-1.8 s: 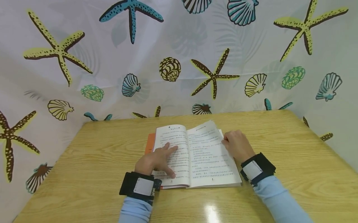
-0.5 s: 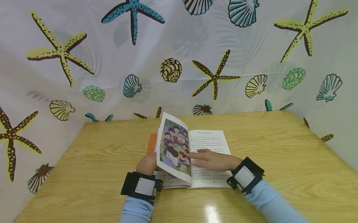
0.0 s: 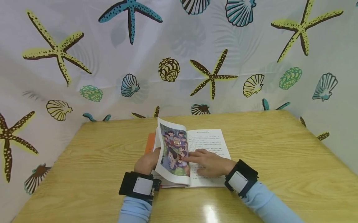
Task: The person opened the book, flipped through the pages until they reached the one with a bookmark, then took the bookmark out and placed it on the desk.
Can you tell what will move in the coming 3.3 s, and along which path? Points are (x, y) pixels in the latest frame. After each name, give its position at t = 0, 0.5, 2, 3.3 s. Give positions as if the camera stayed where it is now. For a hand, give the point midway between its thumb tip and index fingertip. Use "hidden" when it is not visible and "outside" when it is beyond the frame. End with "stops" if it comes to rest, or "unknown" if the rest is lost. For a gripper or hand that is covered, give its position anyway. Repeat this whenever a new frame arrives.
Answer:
left hand: (171, 153) (166, 137) (175, 157) unknown
right hand: (190, 161) (192, 160) (211, 151) (222, 139)

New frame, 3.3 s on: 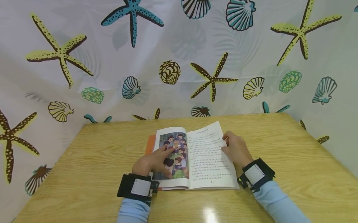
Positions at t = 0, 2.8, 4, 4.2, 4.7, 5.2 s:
right hand: (222, 141) (190, 160) (202, 156) (211, 153) (216, 152) (219, 157)

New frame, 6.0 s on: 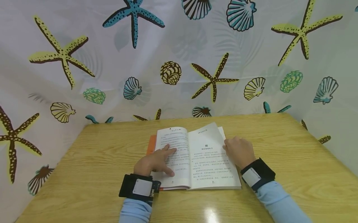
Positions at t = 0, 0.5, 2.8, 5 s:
right hand: (225, 144) (215, 140) (191, 158) (213, 152)

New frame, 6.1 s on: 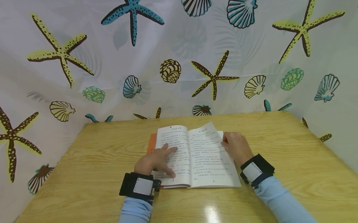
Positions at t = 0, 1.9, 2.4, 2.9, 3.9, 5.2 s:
right hand: (222, 141) (189, 155) (193, 157) (197, 156) (195, 157) (202, 153)

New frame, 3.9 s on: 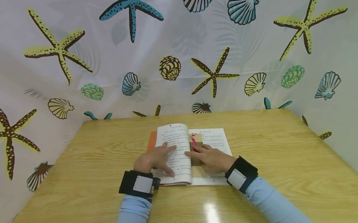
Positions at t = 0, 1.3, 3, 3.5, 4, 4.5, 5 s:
brown bookmark with red tassel: (197, 154) (198, 153) hidden hidden (251, 145) stops
right hand: (195, 155) (202, 151) unknown

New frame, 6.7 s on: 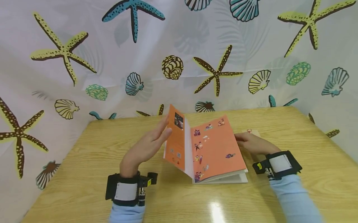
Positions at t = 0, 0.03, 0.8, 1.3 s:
orange paperback book: (204, 149) (206, 149) (217, 153) (217, 153)
left hand: (172, 121) (176, 121) (212, 167) (211, 167)
right hand: (228, 138) (229, 137) (224, 152) (224, 155)

